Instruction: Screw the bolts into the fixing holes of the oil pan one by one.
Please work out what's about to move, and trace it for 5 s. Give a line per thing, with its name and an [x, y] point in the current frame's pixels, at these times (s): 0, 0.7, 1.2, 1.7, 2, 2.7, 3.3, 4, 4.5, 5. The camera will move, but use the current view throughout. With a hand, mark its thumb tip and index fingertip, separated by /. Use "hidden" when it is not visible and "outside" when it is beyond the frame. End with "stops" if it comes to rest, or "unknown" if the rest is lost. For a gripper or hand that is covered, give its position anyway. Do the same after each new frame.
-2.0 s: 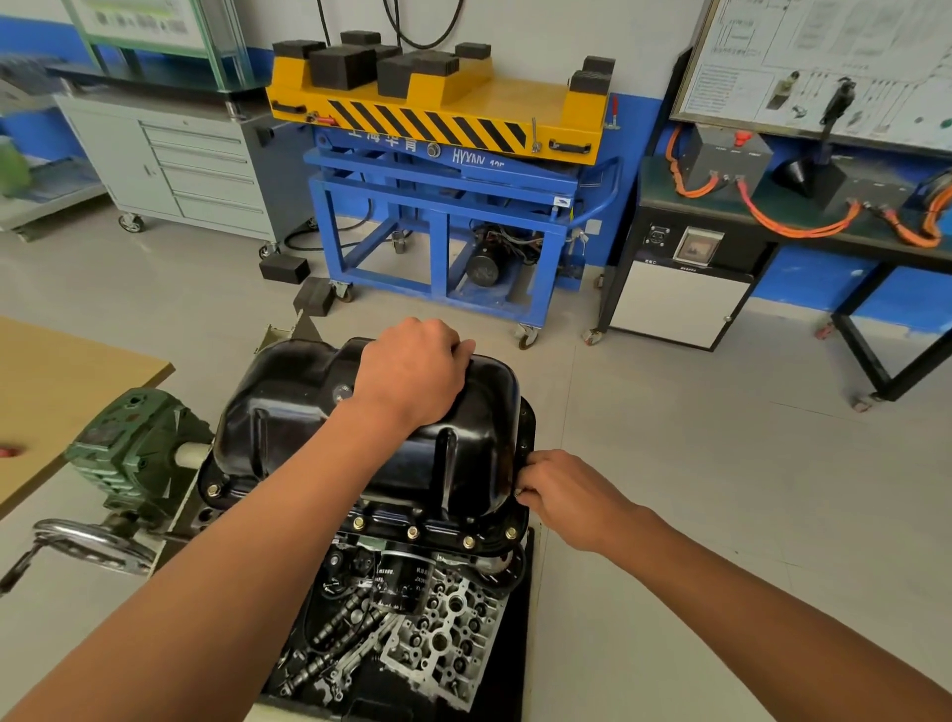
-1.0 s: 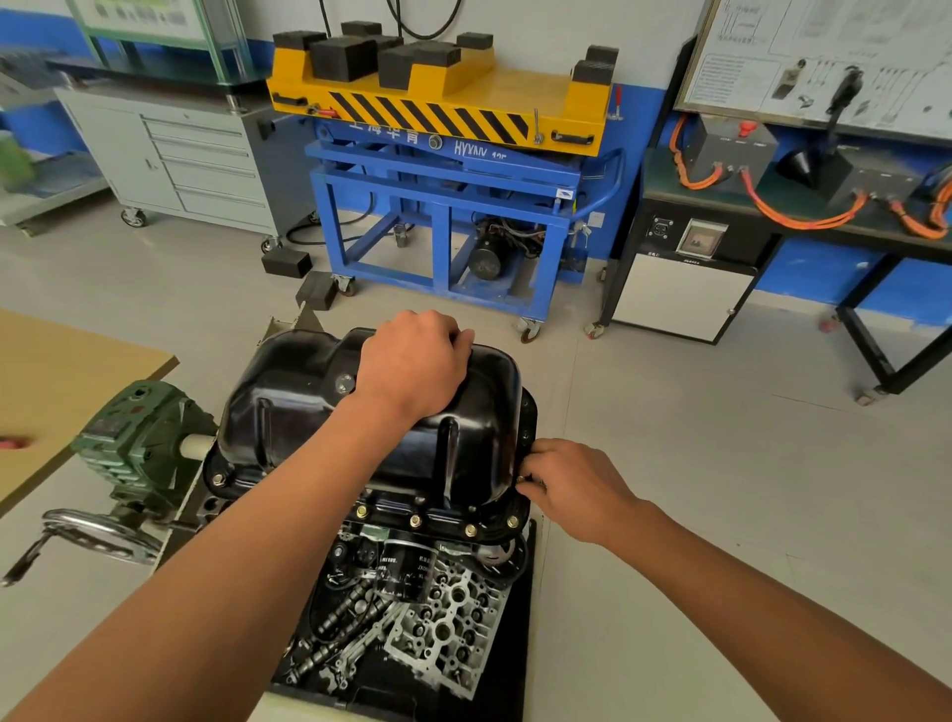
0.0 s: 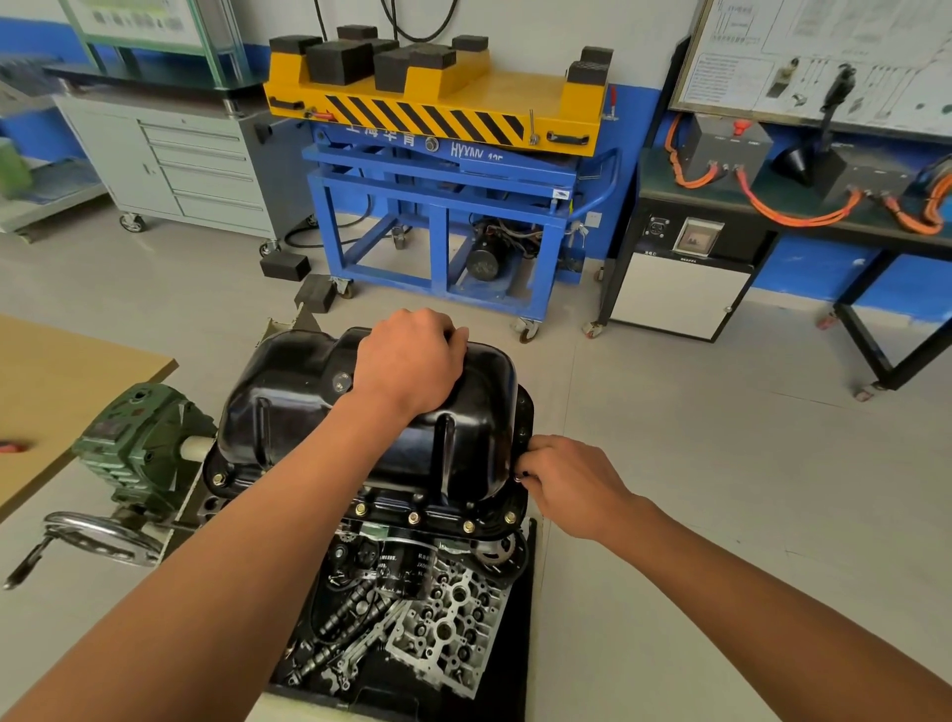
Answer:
handful of small metal bolts: hidden hidden hidden [423, 328] [431, 298] [474, 321] [451, 314] [426, 306] stops
small metal bolt: hidden hidden hidden hidden hidden [510, 264] [538, 435] hidden hidden hidden
left hand: [462, 320]/[449, 341] [462, 321]/[449, 339] [464, 319]/[447, 343] [389, 223]/[483, 286] [411, 194]/[475, 253] [432, 241]/[515, 303] [496, 262]/[462, 294] [390, 235]/[465, 280] [398, 237]/[466, 287] [402, 239]/[467, 289]
right hand: [522, 467]/[512, 470] [516, 476]/[524, 486] [511, 468]/[521, 475] [422, 328]/[426, 336] [407, 298]/[414, 310] [527, 285]/[525, 280] [544, 444]/[535, 447] [535, 426]/[542, 441] [528, 423]/[525, 434] [537, 425]/[534, 435]

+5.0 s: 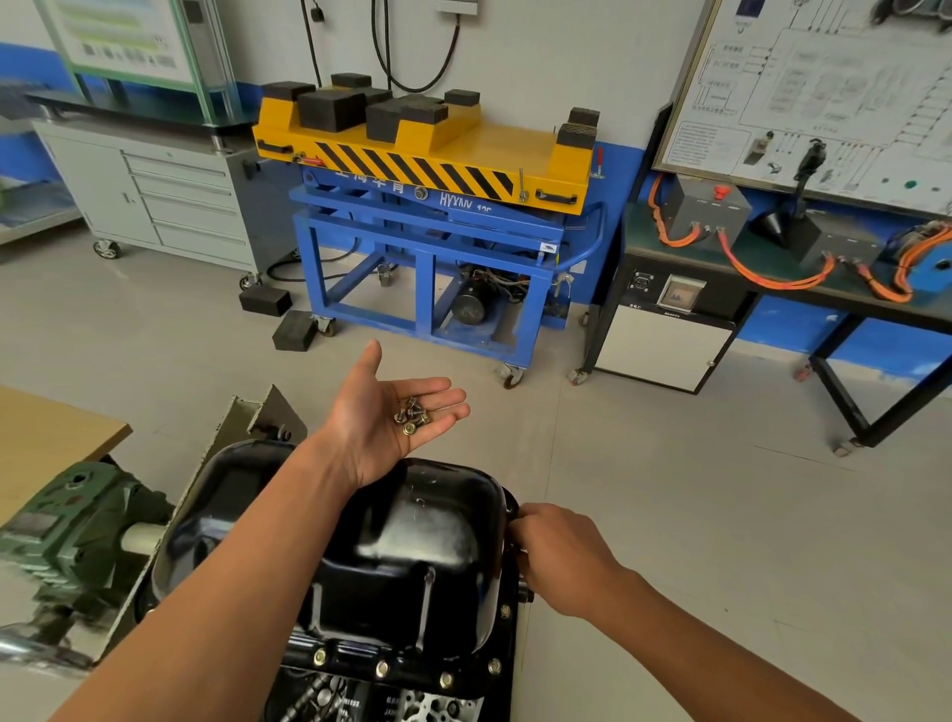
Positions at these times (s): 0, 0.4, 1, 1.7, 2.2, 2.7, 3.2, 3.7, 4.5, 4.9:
small metal bolt: hidden hidden hidden hidden hidden hidden [487, 373] [514, 500] [506, 502] [504, 501]
left hand: [382, 341]/[452, 394] [383, 342]/[452, 393] [384, 343]/[453, 392] [384, 342]/[452, 392] [382, 342]/[449, 385] [388, 344]/[446, 392] [424, 360]/[449, 397] [425, 358]/[429, 392] [413, 346]/[432, 389] [414, 347]/[435, 392]
right hand: [526, 542]/[522, 554] [514, 539]/[523, 546] [516, 543]/[516, 546] [515, 546]/[531, 551] [407, 410]/[412, 426] [416, 397]/[424, 388] [481, 384]/[484, 371] [514, 510]/[505, 500] [501, 502]/[505, 503] [500, 504]/[493, 498]

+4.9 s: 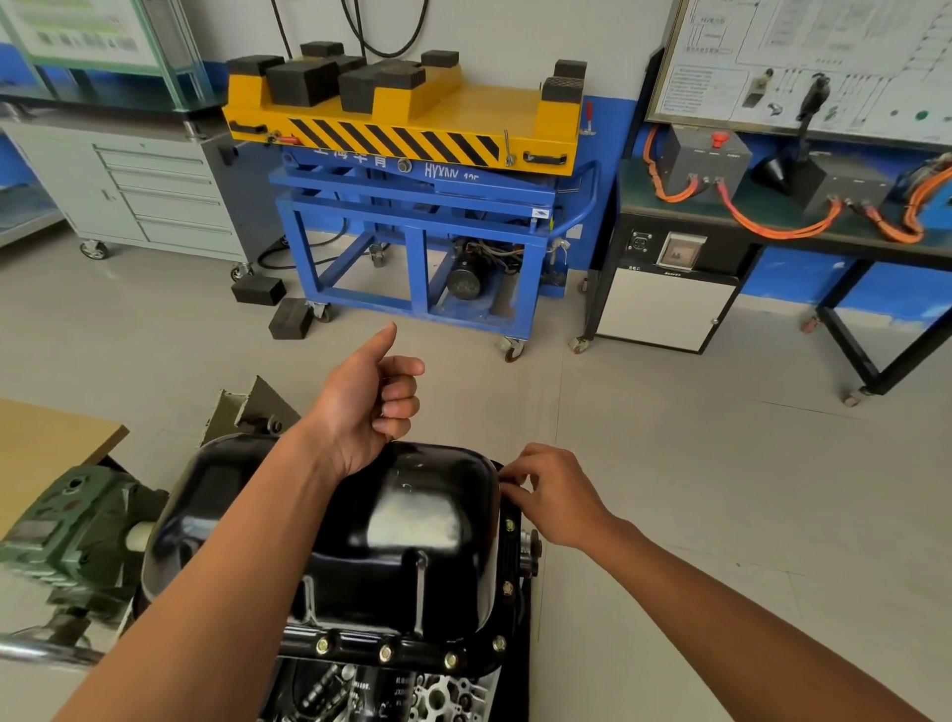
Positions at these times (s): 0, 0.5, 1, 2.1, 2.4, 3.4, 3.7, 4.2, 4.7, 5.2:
handful of small metal bolts: hidden hidden hidden hidden [390, 404] [386, 347] [389, 347] hidden hidden hidden
small metal bolt: hidden hidden hidden hidden hidden [388, 331] [393, 335] [479, 445] [469, 459] [466, 460]
left hand: [393, 326]/[417, 371] [396, 328]/[419, 372] [398, 328]/[416, 372] [400, 330]/[419, 373] [387, 326]/[428, 370] [394, 296]/[418, 314] [402, 299]/[424, 317] [417, 339]/[397, 355] [371, 350]/[351, 362] [371, 349]/[350, 360]
right hand: [498, 481]/[491, 476] [495, 476]/[500, 482] [501, 476]/[499, 472] [500, 476]/[492, 478] [493, 470]/[504, 473] [396, 336]/[387, 337] [394, 343]/[393, 339] [480, 453]/[479, 452] [467, 461]/[464, 459] [469, 461]/[464, 462]

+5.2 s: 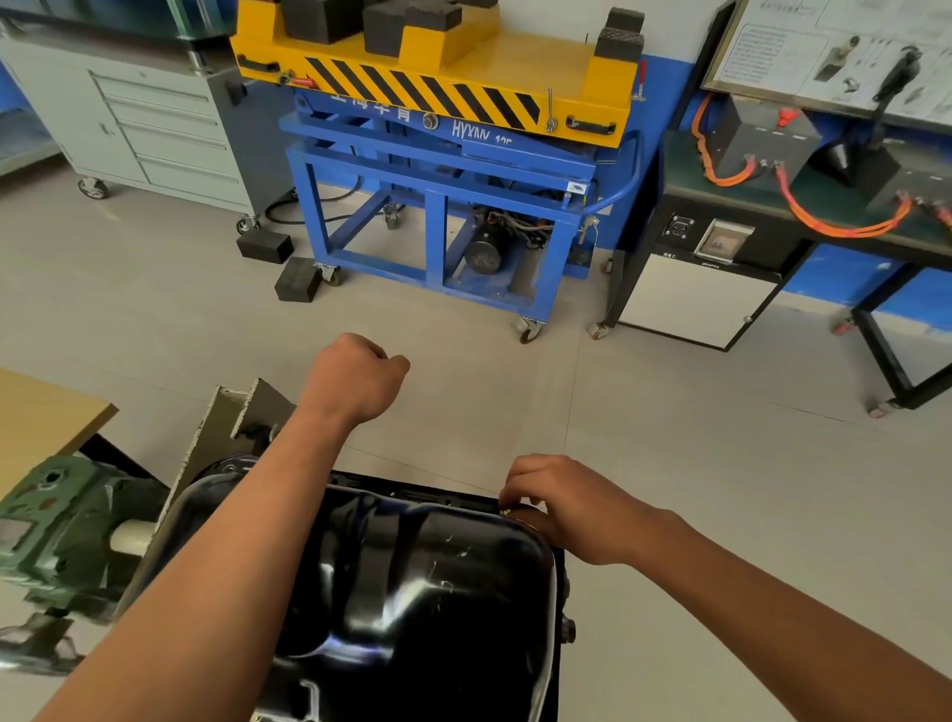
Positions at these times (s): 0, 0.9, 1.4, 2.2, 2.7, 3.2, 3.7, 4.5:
left hand: [396, 362]/[371, 379] [399, 369]/[369, 378] [403, 376]/[372, 380] [411, 381]/[380, 384] [420, 372]/[397, 389] [434, 337]/[422, 380] [367, 274]/[437, 335] [379, 294]/[412, 345]
right hand: [505, 508]/[498, 507] [506, 505]/[532, 516] [504, 505]/[542, 498] [513, 497]/[533, 506] [515, 499]/[536, 509] [467, 434]/[495, 453] [384, 388]/[396, 396] [432, 418]/[427, 419]

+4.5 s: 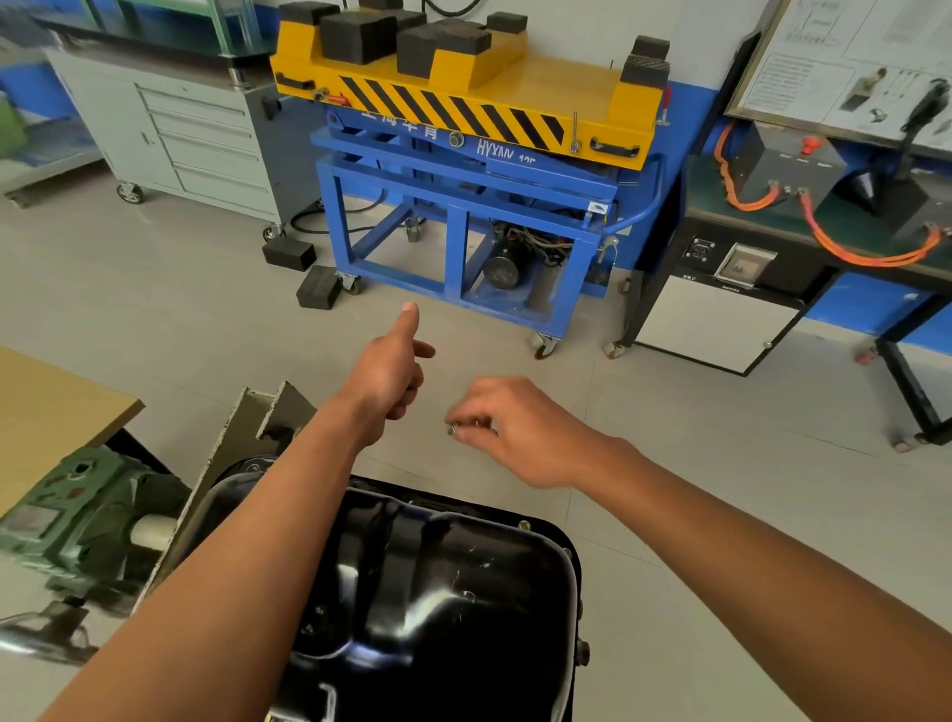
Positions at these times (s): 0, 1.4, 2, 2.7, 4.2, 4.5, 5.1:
left hand: [410, 303]/[438, 355] [413, 305]/[431, 353] [417, 307]/[431, 354] [423, 312]/[434, 358] [425, 317]/[438, 363] [427, 318]/[438, 363] [434, 323]/[451, 375]
right hand: [455, 428]/[450, 429] [476, 513]/[482, 514] [472, 510]/[479, 513] [470, 506]/[460, 507] [470, 510]/[464, 508] [465, 510]/[463, 510] [466, 502]/[470, 502]

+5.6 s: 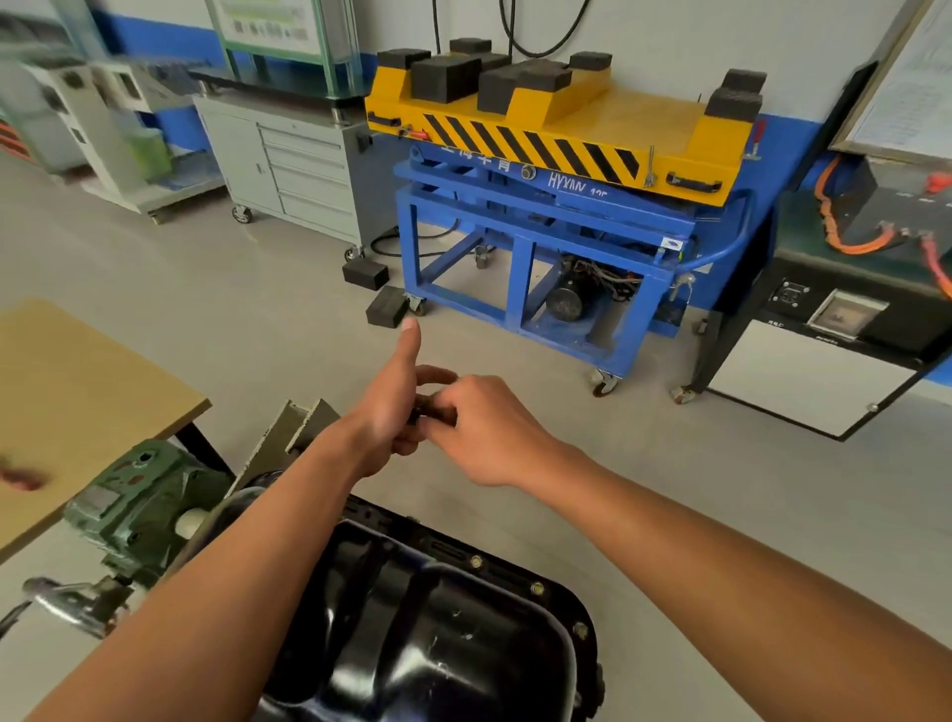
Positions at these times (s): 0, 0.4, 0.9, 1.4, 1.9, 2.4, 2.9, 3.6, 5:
left hand: [415, 319]/[463, 380] [437, 320]/[489, 376] [366, 303]/[420, 355] [415, 349]/[399, 377] [425, 360]/[399, 377] [434, 364]/[415, 378] [432, 362]/[414, 379] [435, 364]/[418, 381] [437, 366]/[422, 390]
right hand: [421, 418]/[424, 443] [419, 411]/[424, 421] [418, 532]/[414, 526] [415, 531]/[408, 524] [411, 535]/[415, 526] [410, 533]/[411, 523] [408, 532]/[401, 524] [415, 521]/[410, 520] [405, 528]/[399, 523]

